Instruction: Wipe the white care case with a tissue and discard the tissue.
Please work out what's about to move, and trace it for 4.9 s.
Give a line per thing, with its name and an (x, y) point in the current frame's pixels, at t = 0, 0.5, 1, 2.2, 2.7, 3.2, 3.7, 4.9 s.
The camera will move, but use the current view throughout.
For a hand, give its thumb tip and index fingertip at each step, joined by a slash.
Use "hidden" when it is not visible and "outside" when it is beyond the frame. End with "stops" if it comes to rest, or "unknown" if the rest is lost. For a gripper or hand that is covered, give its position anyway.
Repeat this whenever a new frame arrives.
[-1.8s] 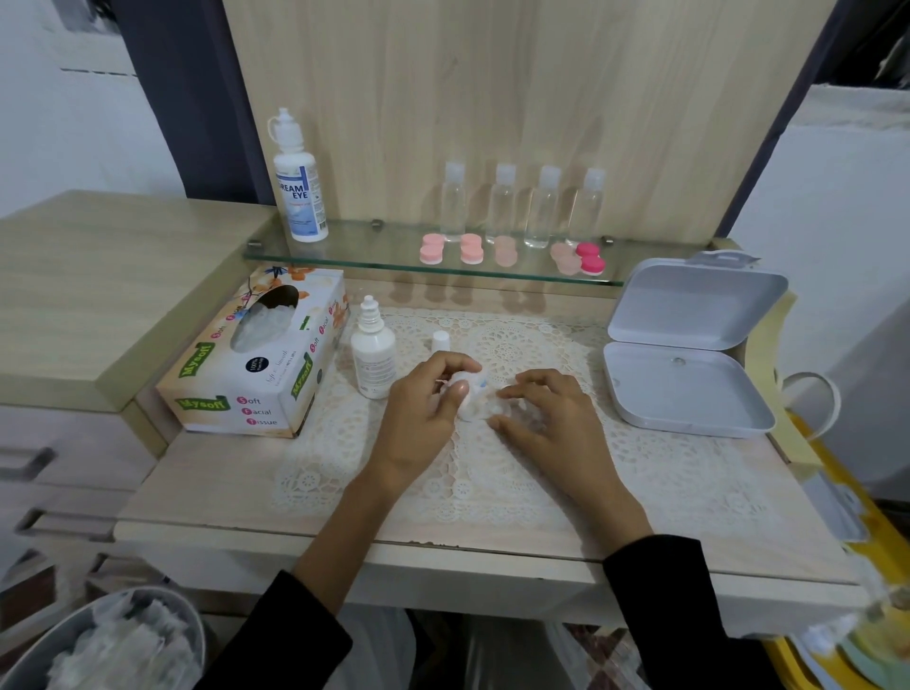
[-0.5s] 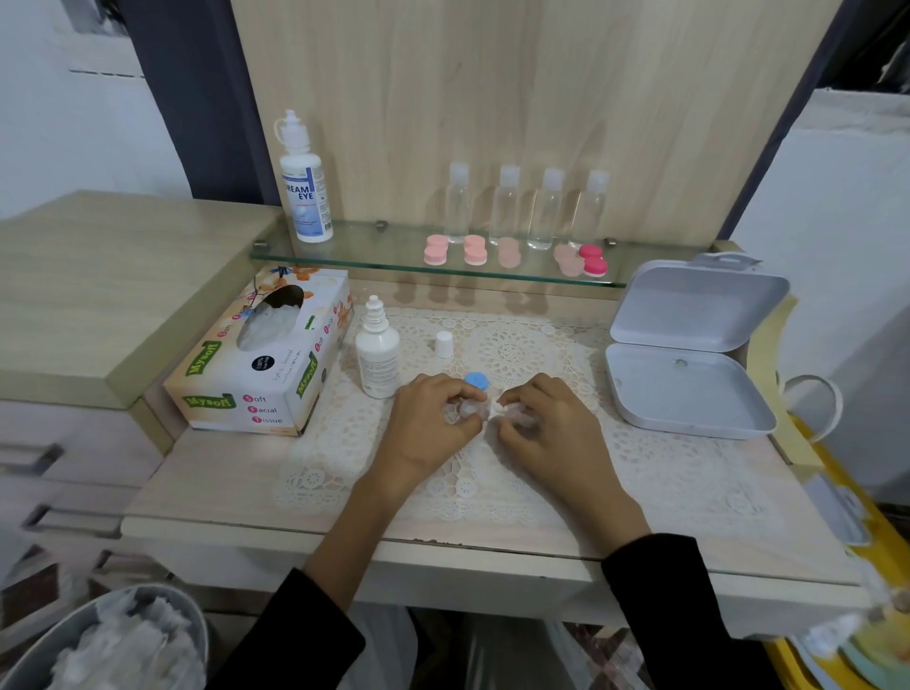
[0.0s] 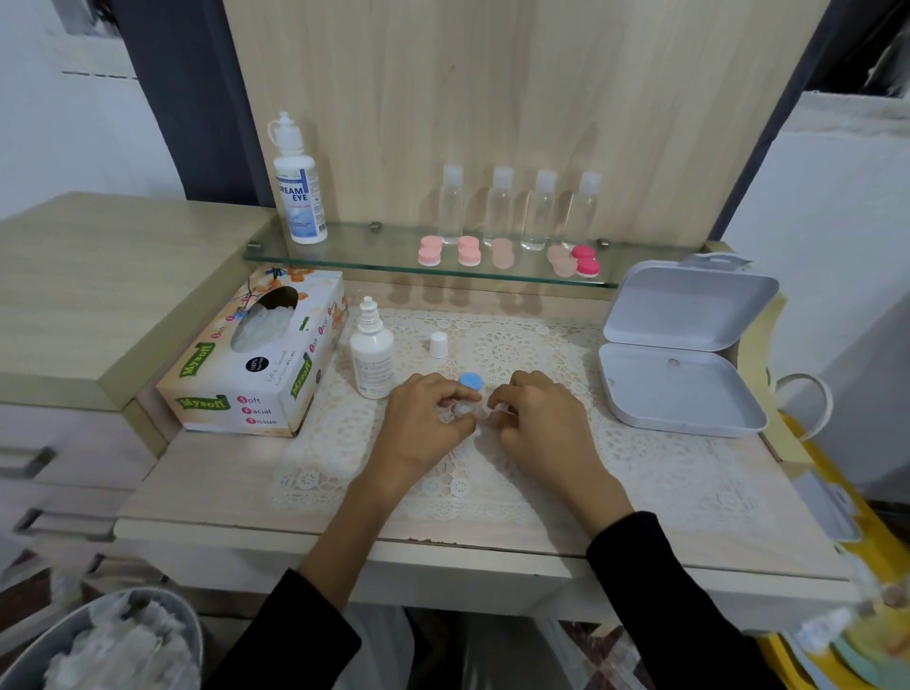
clear contact lens case: (464, 410) (466, 409) (461, 407) (458, 401) (483, 398) (467, 404) (474, 402) (477, 396)
crumpled white tissue: (499, 408) (501, 407) (495, 401) (505, 399) (526, 392) (492, 410) (505, 406) (527, 396)
left hand: (474, 416)/(481, 395) (475, 414)/(480, 393) (478, 411)/(469, 373) (468, 394)/(472, 385) (489, 420)/(481, 380) (481, 427)/(479, 388) (485, 420)/(479, 382) (481, 417)/(474, 378)
right hand: (500, 409)/(493, 402) (488, 409)/(488, 412) (484, 396)/(480, 395) (483, 398)/(481, 396) (500, 386)/(503, 383) (474, 400)/(473, 396) (485, 394)/(488, 394) (504, 385)/(505, 386)

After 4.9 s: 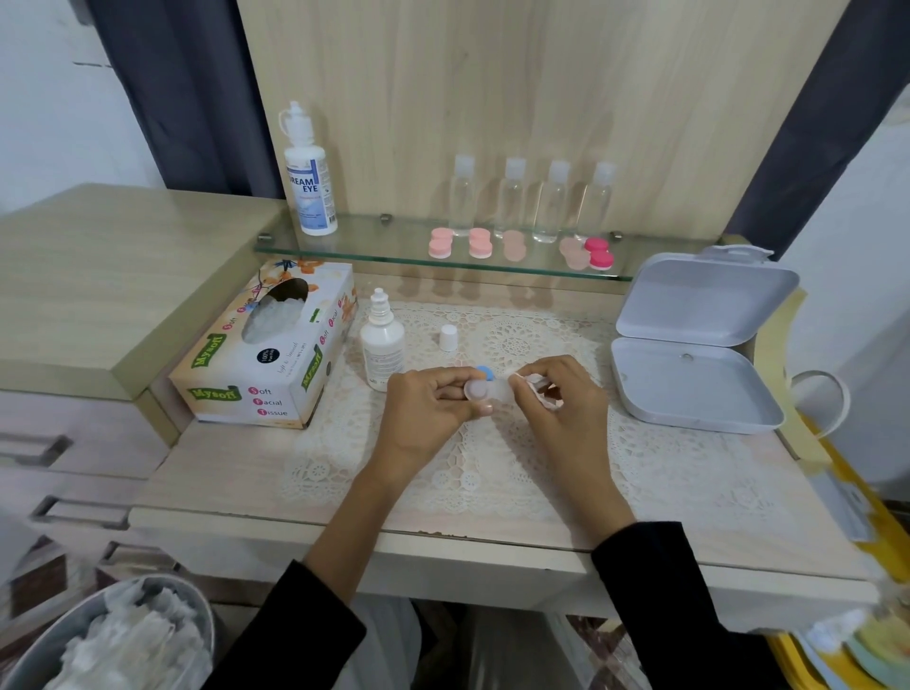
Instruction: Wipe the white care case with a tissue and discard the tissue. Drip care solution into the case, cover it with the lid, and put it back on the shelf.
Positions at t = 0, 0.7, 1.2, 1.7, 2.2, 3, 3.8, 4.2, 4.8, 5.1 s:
crumpled white tissue: (539, 390) (531, 404) (532, 417) (536, 408) (539, 389) (334, 464) (44, 636) hidden hidden hidden
left hand: (492, 411)/(485, 371) (489, 374)/(479, 395) (474, 392)/(476, 388) (471, 392)/(473, 387) (467, 366)/(469, 369) (240, 437)/(249, 429) outside (32, 504)/(47, 489) (405, 416)/(421, 405) (479, 410)/(471, 379)
right hand: (515, 379)/(516, 380) (507, 383)/(510, 379) (514, 401)/(512, 403) (520, 385)/(522, 384) (519, 388)/(515, 377) (309, 462)/(311, 450) (12, 626)/(14, 595) (52, 579)/(34, 549) (461, 407)/(447, 383) (520, 417)/(502, 385)

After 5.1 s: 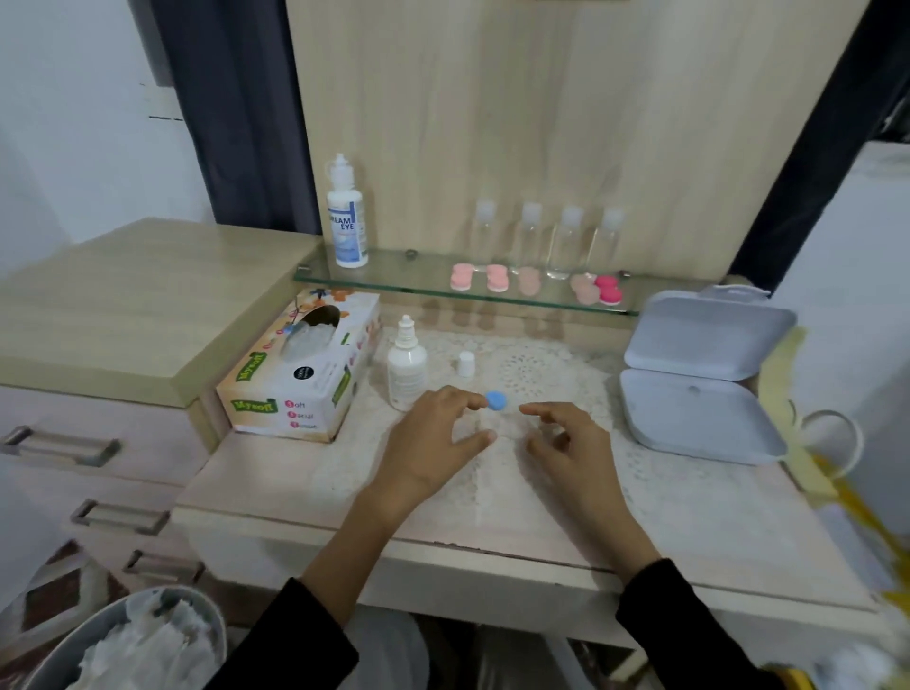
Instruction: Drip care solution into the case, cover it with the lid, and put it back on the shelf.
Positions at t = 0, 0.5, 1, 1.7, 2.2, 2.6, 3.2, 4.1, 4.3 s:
small white dropper bottle: (407, 367) (407, 367) (410, 365) (449, 401) (445, 400) (445, 401) (447, 400) (444, 400) (452, 399)
left hand: (496, 429)/(489, 400) (453, 408)/(456, 392) (437, 386)/(404, 346) (429, 420)/(449, 372) (417, 431)/(446, 378) (414, 433)/(447, 382) (418, 427)/(448, 381) (422, 430)/(446, 378) (435, 426)/(454, 371)
right hand: (534, 437)/(518, 407) (519, 434)/(518, 413) stops

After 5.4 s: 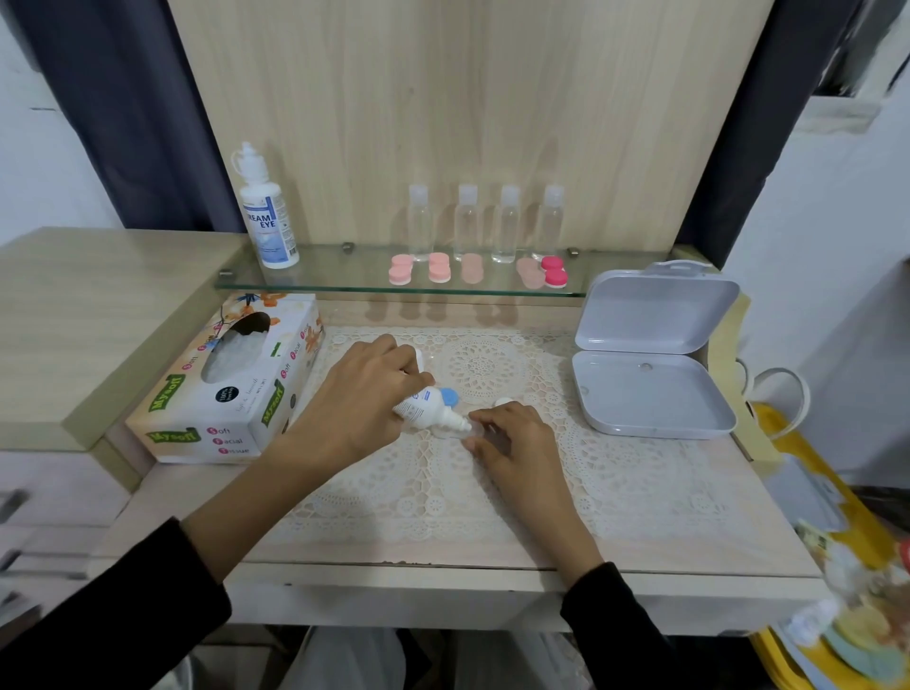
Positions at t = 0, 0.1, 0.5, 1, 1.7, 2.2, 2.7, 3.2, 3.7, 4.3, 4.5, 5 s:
small white dropper bottle: (422, 407) (422, 407) (418, 412) (364, 372) (356, 381) stops
blue lens case lid: (448, 397) (448, 397) (448, 397) (448, 397) (448, 397) (449, 401) (436, 411) (446, 423) stops
left hand: (388, 430)/(423, 386) (389, 431)/(422, 387) (399, 437)/(415, 391) (389, 393)/(354, 354) (375, 404)/(326, 376) (412, 421)/(456, 375) (414, 423)/(443, 392) (447, 426)/(457, 405) (444, 431)/(454, 408) (443, 429)/(455, 411) (437, 432)/(458, 413) (451, 433)/(449, 413)

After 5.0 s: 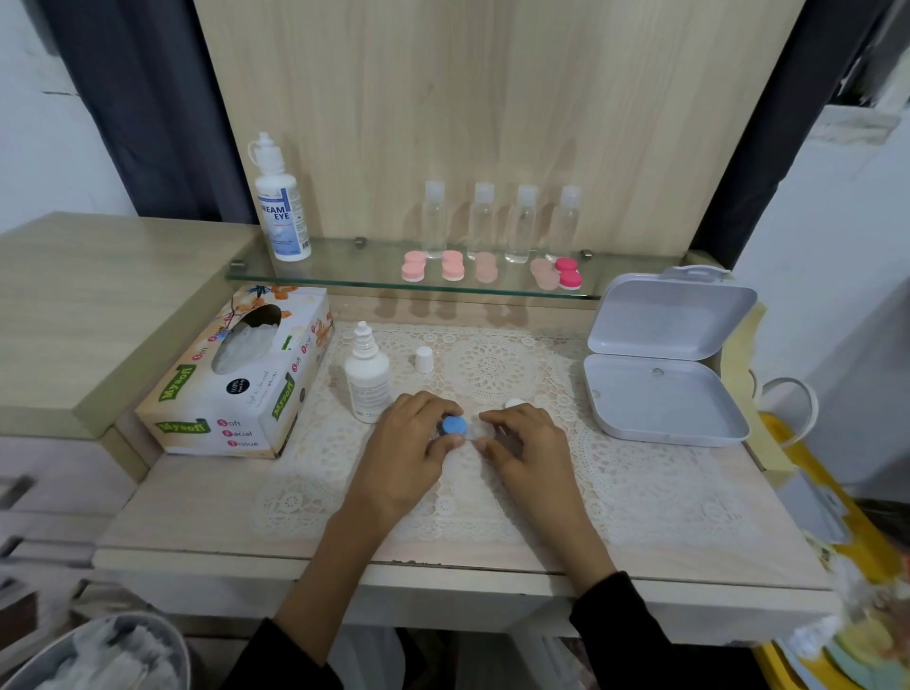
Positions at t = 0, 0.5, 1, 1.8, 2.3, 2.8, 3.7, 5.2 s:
white lens case lid: (513, 401) (513, 401) (513, 401) (513, 401) (513, 401) (513, 401) (513, 401) (491, 423)

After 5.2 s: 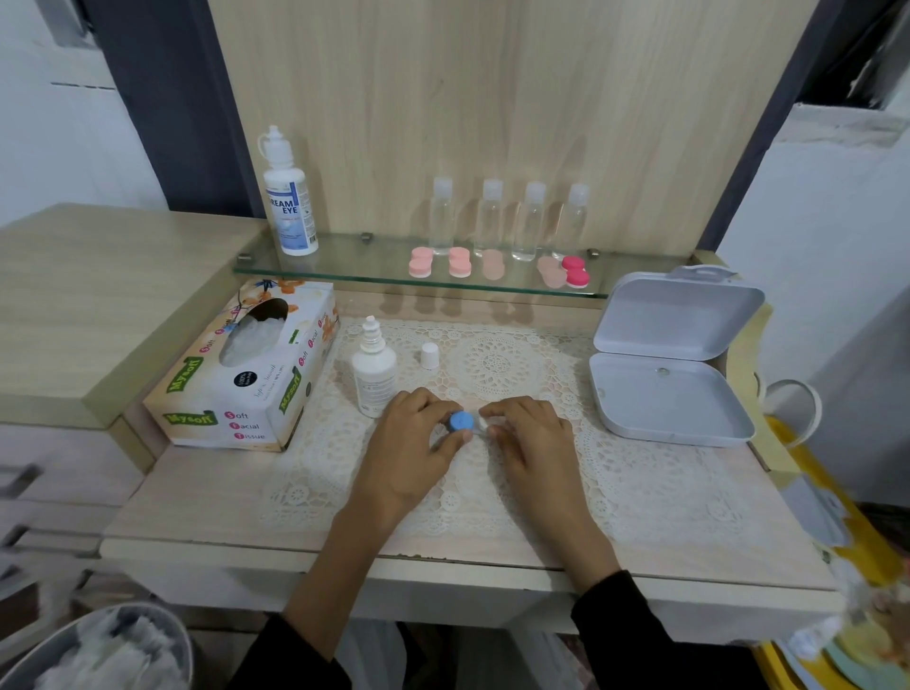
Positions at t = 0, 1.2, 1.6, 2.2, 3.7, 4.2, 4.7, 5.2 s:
blue lens case lid: (461, 420) (463, 421) (463, 421) (463, 421) (462, 421) (462, 423) (463, 423) (476, 409)
left hand: (469, 428)/(463, 404) (471, 429)/(464, 406) (470, 429)/(463, 406) (470, 429)/(463, 407) (469, 429)/(464, 406) (469, 431)/(464, 408) (469, 431)/(464, 408) (466, 424)/(453, 385)
right hand: (493, 429)/(479, 418) (489, 433)/(484, 408) (478, 430)/(487, 400) (489, 432)/(484, 415) (479, 430)/(489, 408) (492, 436)/(488, 420) (491, 434)/(491, 423) (474, 427)/(498, 418)

